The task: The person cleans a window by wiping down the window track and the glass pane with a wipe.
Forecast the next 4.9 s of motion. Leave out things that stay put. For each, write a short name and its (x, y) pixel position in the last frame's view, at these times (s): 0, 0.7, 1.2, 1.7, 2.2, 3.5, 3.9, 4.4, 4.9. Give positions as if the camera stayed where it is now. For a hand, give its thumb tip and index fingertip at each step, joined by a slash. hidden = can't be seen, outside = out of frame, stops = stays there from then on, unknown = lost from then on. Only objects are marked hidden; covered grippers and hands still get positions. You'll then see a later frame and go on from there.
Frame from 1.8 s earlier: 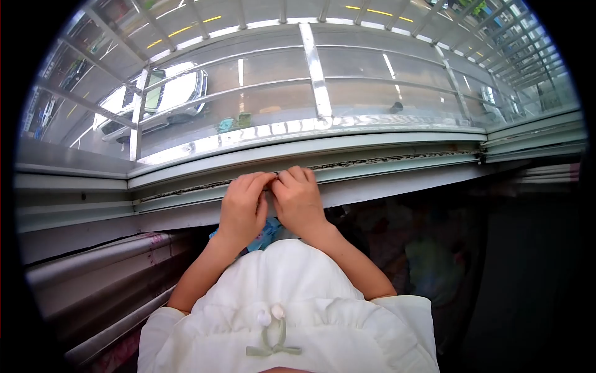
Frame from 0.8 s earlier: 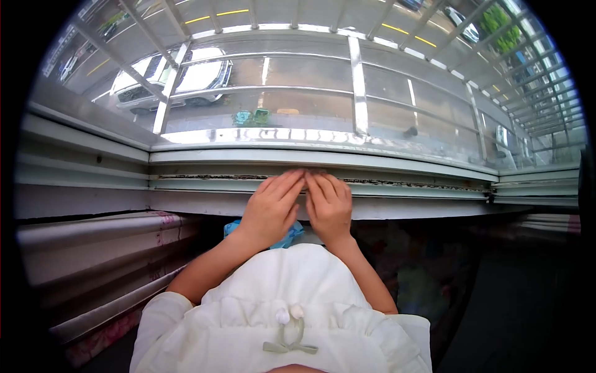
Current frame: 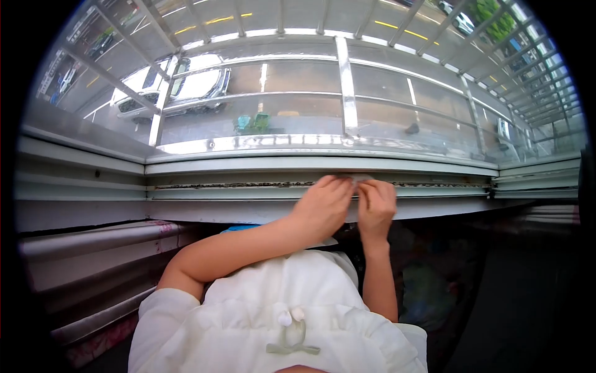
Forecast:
white wet wipe: (357, 182) (367, 181) (362, 183) (452, 184) (404, 182) (352, 181) (246, 186) (240, 181) (236, 181)
left hand: (342, 211)/(353, 186) (325, 227)/(335, 192) (324, 230)/(337, 193) (323, 228)/(337, 192) (324, 226)/(337, 192) (235, 202)/(236, 198) (234, 209)/(235, 200) (244, 216)/(239, 185) (247, 222)/(234, 189)
right hand: (360, 189)/(361, 186) (377, 190)/(377, 189) (367, 191)/(366, 184) (455, 189)/(454, 186) (409, 189)/(409, 187) (360, 189)/(357, 186) (258, 199)/(255, 192) (260, 205)/(247, 192) (253, 205)/(238, 194)

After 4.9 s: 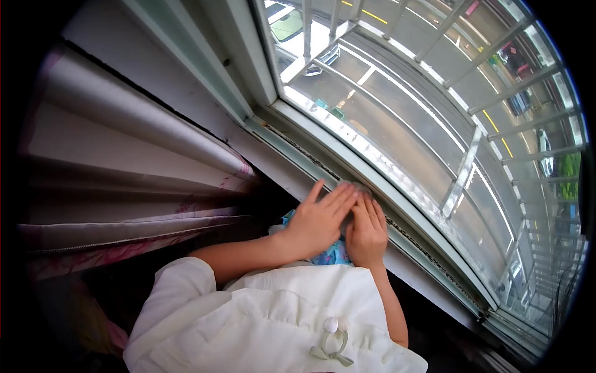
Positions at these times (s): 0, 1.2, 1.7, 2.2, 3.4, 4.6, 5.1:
white wet wipe: (359, 189) (305, 152) (277, 134) (405, 230) (434, 256) (430, 252) (431, 252)
left hand: (340, 227)/(354, 194) (298, 183)/(303, 155) (271, 161)/(276, 134) (380, 252)/(395, 230) (404, 273)/(428, 256) (402, 270)/(424, 253) (393, 270)/(422, 253)
right hand: (357, 218)/(354, 202) (313, 183)/(305, 164) (286, 165)/(281, 146) (406, 255)/(402, 246) (423, 275)/(429, 261) (419, 270)/(425, 257) (425, 272)/(427, 260)

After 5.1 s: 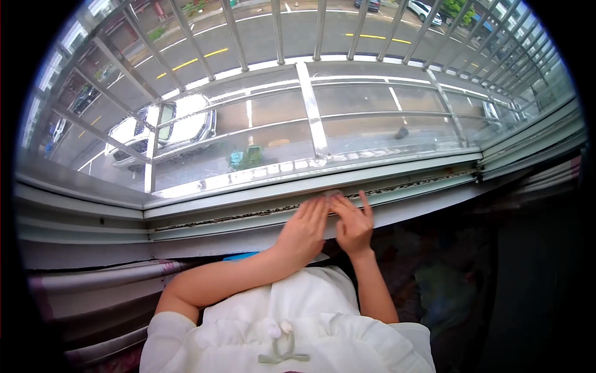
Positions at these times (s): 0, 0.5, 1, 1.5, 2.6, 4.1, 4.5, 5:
white wet wipe: (332, 195) (383, 187) (352, 193) (401, 183) (321, 196) (387, 186) (354, 194) (347, 196)
left hand: (319, 239)/(323, 204) (368, 221)/(377, 192) (336, 236)/(342, 202) (387, 215)/(392, 194) (322, 237)/(319, 202) (369, 217)/(376, 192) (327, 231)/(333, 203) (320, 233)/(326, 203)
right hand: (345, 215)/(333, 205) (387, 205)/(381, 194) (357, 212)/(351, 203) (403, 198)/(400, 191) (330, 223)/(322, 204) (377, 199)/(381, 185) (334, 211)/(337, 195) (339, 222)/(332, 207)

